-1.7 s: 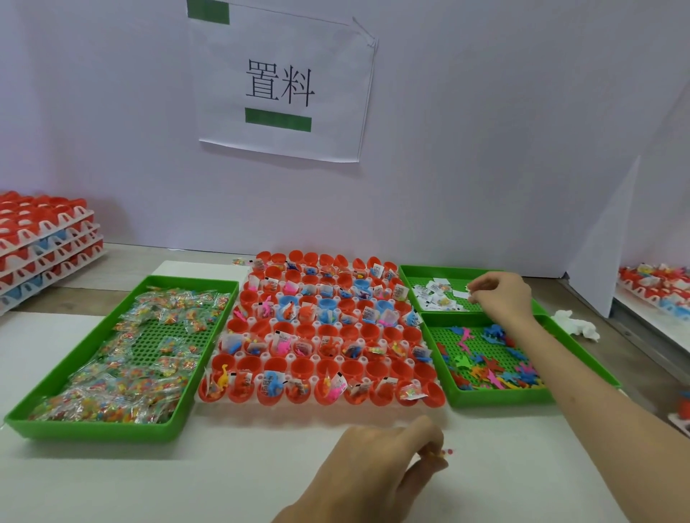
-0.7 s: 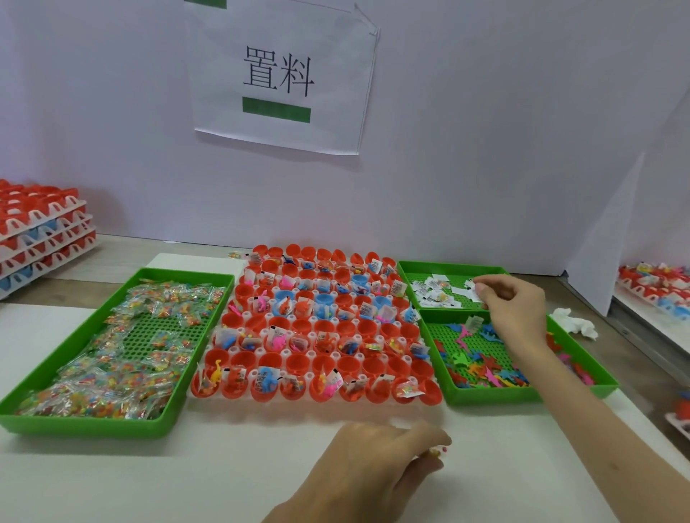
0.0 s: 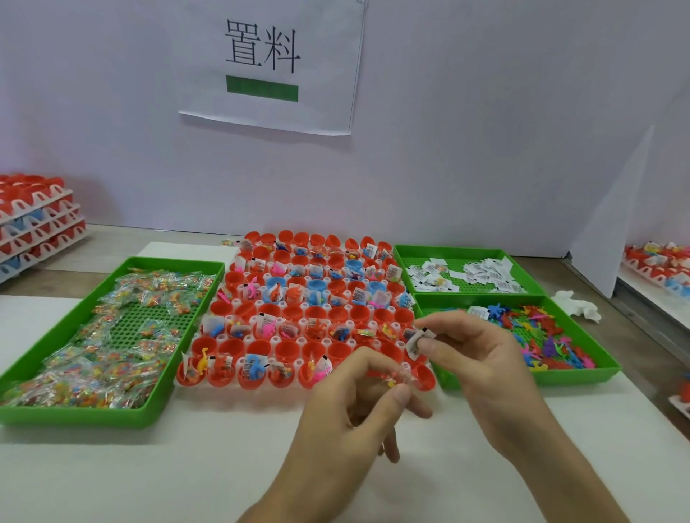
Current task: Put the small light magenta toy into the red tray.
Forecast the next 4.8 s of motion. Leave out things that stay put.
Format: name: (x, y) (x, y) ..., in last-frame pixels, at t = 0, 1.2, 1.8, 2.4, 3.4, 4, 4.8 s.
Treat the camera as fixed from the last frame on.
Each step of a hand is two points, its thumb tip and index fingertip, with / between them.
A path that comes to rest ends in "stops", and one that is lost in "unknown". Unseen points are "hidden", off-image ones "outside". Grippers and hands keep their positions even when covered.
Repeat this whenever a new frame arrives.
small clear candy packet: (395, 380) (376, 361) (341, 378) hidden hidden hidden hidden
small white paper label: (416, 342) (388, 355) (385, 355) (396, 353) (392, 359) (414, 392) (412, 402)
left hand: (410, 384)/(410, 386) (397, 367)/(403, 348) (386, 371)/(365, 376) (362, 333)/(370, 355) (388, 357)/(411, 361) (398, 381)/(425, 379) (396, 387)/(424, 390)
right hand: (422, 347)/(414, 324) (384, 361)/(392, 342) (385, 362)/(394, 343) (399, 365)/(405, 358) (386, 365)/(391, 352) (499, 330)/(496, 328) (488, 323)/(491, 316)

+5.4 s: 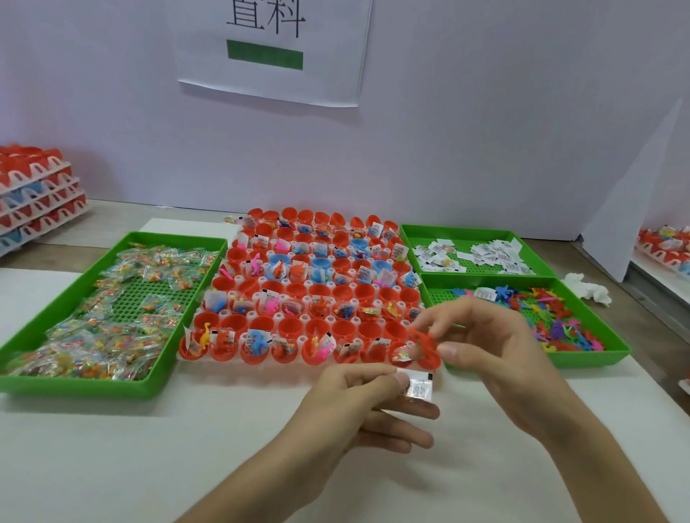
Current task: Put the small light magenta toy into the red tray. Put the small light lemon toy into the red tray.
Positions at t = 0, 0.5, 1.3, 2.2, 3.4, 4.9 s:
small white paper label: (418, 386) (389, 363) (402, 339) (404, 338) (439, 341) (432, 350)
small red plastic toy: (424, 349) (397, 371) (404, 338) (400, 342) (434, 350) (432, 356)
left hand: (405, 372)/(425, 381) (387, 354)/(414, 363) (389, 338)/(417, 324) (399, 346)/(411, 312) (432, 457)/(455, 405) (425, 465)/(445, 415)
right hand: (434, 350)/(435, 339) (411, 376)/(397, 379) (416, 344)/(417, 321) (402, 353)/(410, 314) (436, 345)/(436, 349) (432, 354)/(438, 351)

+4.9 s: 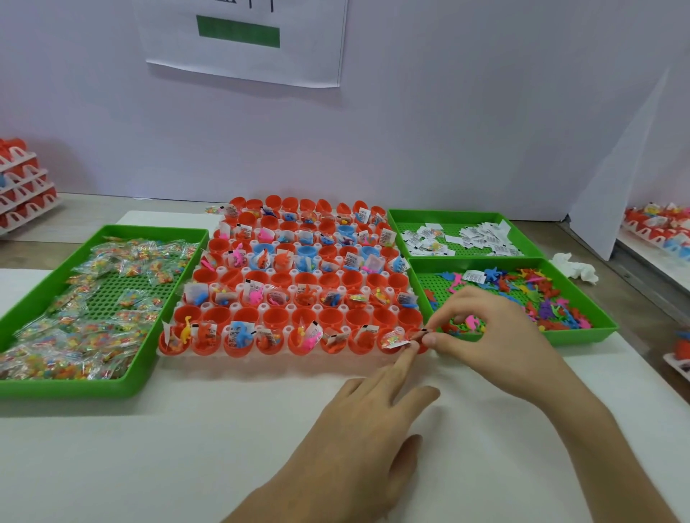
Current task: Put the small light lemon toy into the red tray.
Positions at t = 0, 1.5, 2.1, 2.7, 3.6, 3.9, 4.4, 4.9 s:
left hand: (416, 449)/(435, 399) (405, 464)/(433, 400) (409, 479)/(432, 414) (407, 478)/(434, 408) (410, 469)/(433, 413) (409, 469)/(433, 410) (408, 474)/(427, 416) (410, 482)/(433, 418)
right hand: (420, 339)/(426, 336) (408, 333)/(418, 333) (451, 286)/(449, 292) (420, 325)/(426, 326) (416, 340)/(419, 334) (417, 327)/(419, 333) (409, 323)/(418, 331) (420, 333)/(425, 329)

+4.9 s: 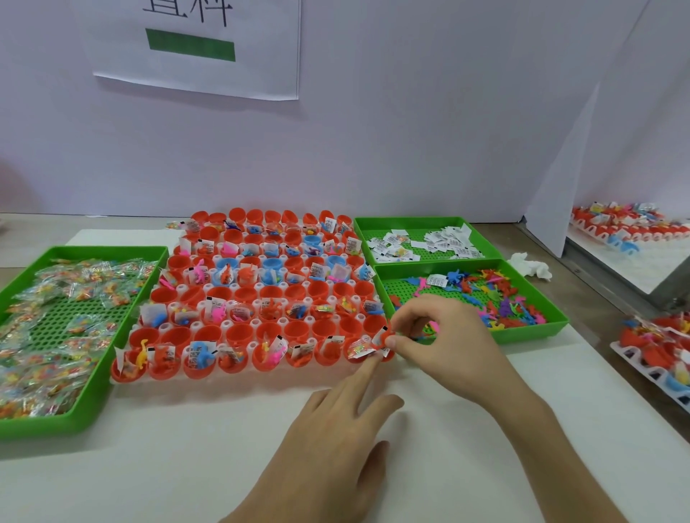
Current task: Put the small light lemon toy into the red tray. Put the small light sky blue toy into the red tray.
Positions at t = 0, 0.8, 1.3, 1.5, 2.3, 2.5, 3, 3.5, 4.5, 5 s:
left hand: (382, 490)/(401, 423) (380, 472)/(400, 413) (386, 473)/(403, 419) (387, 468)/(404, 423) (274, 425)/(298, 446) (280, 440)/(296, 414) (275, 403)/(280, 378) (245, 389)/(251, 359) (196, 398)/(187, 378) (150, 384)/(157, 369)
right hand: (385, 340)/(389, 336) (384, 352)/(382, 334) (391, 325)/(389, 327) (400, 312)/(396, 319) (442, 392)/(423, 364) (383, 416)/(345, 398) (335, 394)/(321, 374) (314, 378)/(296, 364) (298, 378)/(277, 368) (304, 386)/(286, 372)

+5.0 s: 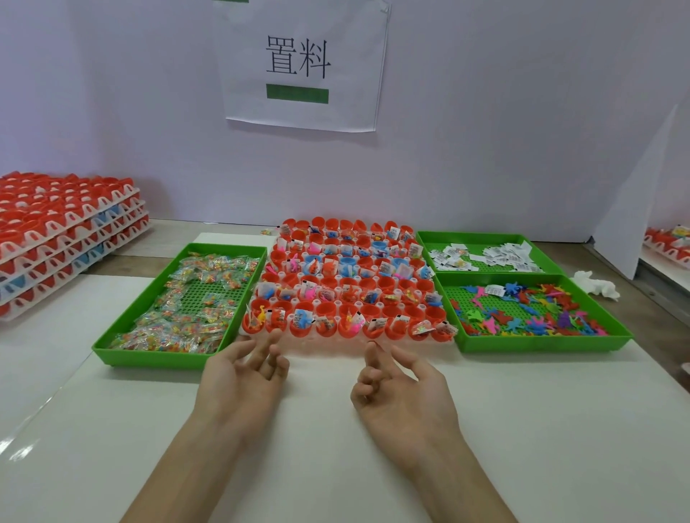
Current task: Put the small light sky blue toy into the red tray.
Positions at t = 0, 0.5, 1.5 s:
red egg-cup tray: (345, 276) (345, 276) (353, 357)
left hand: (265, 342)/(271, 331) (262, 340)/(267, 331) (215, 480)/(256, 455)
right hand: (379, 355)/(364, 345) (442, 354)/(443, 345) (554, 437)/(526, 432)

